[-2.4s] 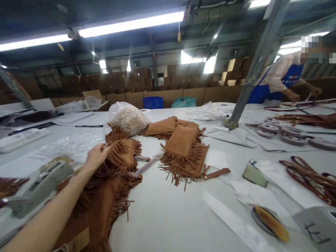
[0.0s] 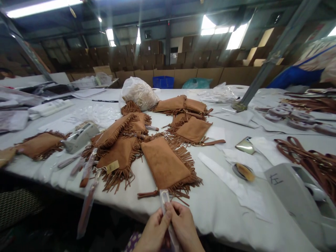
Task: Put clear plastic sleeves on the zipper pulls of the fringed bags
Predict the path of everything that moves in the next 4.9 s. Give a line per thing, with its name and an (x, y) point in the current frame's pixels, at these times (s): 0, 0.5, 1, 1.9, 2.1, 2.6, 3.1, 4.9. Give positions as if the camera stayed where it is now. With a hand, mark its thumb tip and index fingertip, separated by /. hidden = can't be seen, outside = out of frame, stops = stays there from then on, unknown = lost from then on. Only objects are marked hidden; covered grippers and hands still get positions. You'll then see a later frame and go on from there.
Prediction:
left hand: (173, 210)/(178, 211) (157, 202)/(158, 210) (155, 206)/(160, 215) (156, 201)/(159, 210) (157, 203)/(158, 213) (156, 211)/(162, 203) (130, 242)/outside unknown
right hand: (165, 200)/(166, 213) (192, 188)/(191, 192) (154, 199)/(159, 209) (156, 197)/(161, 209) (155, 201)/(158, 210) (156, 196)/(157, 208) (156, 194)/(162, 207) outside

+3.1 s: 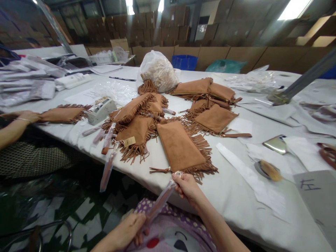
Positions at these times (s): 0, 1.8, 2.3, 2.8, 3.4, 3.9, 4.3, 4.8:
right hand: (172, 173)/(177, 185) outside outside outside (178, 185)/(180, 195) (174, 181)/(178, 192) (173, 181)/(179, 190) (188, 186)/(188, 180)

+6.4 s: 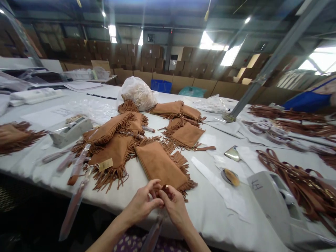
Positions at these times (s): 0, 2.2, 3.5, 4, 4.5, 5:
small translucent sleeve: hidden (248, 220) (189, 190) (187, 185) (182, 182) (178, 186)
left hand: (161, 199)/(161, 181) (170, 201)/(168, 195) (172, 193)/(174, 196) (173, 195)/(175, 196) (172, 195)/(175, 196) (173, 201)/(171, 190)
right hand: (160, 190)/(158, 195) (244, 207)/(254, 216) (188, 186)/(187, 187) (185, 179)/(185, 180) (181, 179)/(178, 179) (172, 192)/(170, 195)

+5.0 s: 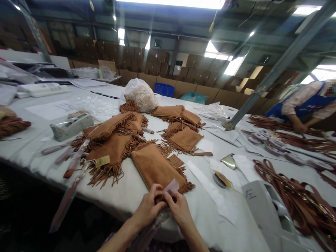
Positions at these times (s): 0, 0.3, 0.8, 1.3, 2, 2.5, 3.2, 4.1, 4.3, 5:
left hand: (165, 202)/(163, 190) (157, 201)/(161, 202) (162, 200)/(162, 197) (163, 193)/(161, 197) (164, 197)/(167, 199) (162, 192)/(163, 198) (165, 196)/(164, 198) (166, 205)/(173, 197) (166, 206)/(173, 198) (167, 195)/(165, 202)
right hand: (164, 192)/(163, 195) (165, 191)/(163, 195) (164, 194)/(165, 207) (163, 198)/(164, 204) (164, 194)/(162, 198) (164, 191)/(163, 196) (165, 192)/(165, 196) (167, 191)/(166, 192) (167, 188)/(167, 194) (167, 188)/(169, 199)

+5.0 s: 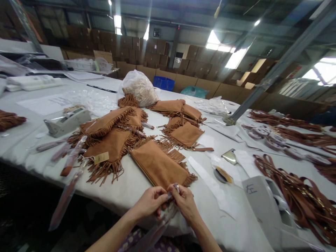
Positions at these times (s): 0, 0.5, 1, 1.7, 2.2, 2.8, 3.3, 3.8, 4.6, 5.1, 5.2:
brown fringed bag with wrist strap: (158, 165) (158, 166) (157, 166) (151, 169) (153, 168) (155, 167) (157, 166) stops
small translucent sleeve: (173, 190) (172, 190) (169, 189) (163, 193) (165, 192) (166, 190) (171, 190) (170, 189) (170, 190) (164, 184) (164, 184)
left hand: (170, 192)/(167, 198) (171, 195)/(168, 200) (168, 193)/(166, 198) (167, 202)/(165, 203) unknown
right hand: (169, 185)/(171, 196) (171, 183)/(172, 195) (184, 176)/(175, 187) (335, 246)/(319, 248) outside (248, 247)/(242, 247) (167, 198)/(165, 205) (168, 195)/(166, 197) (168, 195)/(169, 202) (176, 188)/(173, 189) (181, 190)/(178, 186)

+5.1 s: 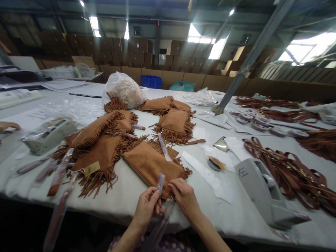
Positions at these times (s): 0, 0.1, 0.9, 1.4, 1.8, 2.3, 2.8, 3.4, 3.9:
brown fringed bag with wrist strap: (152, 167) (152, 167) (151, 166) (152, 166) (155, 170) (134, 157) (111, 137) stops
brown fringed bag with wrist strap: (175, 121) (175, 121) (175, 121) (175, 121) (175, 121) (175, 121) (175, 121) (176, 117) (167, 160)
small translucent sleeve: (161, 183) (161, 184) (166, 192) (167, 189) (167, 187) (123, 191) (95, 147) stops
left hand: (160, 190)/(161, 194) (160, 190)/(161, 193) (160, 193)/(159, 187) (161, 206)/(166, 195) (146, 177)/(138, 176) (128, 149)/(126, 140) (154, 130)/(150, 136) (161, 131)/(161, 137) (142, 199)/(140, 206)
right hand: (171, 186)/(168, 187) (175, 187)/(173, 183) (161, 193)/(160, 196) (162, 186)/(162, 194) (192, 178)/(190, 176) (194, 179)/(193, 177) (188, 132)/(188, 132) (177, 120)/(179, 120) (180, 170)/(180, 167)

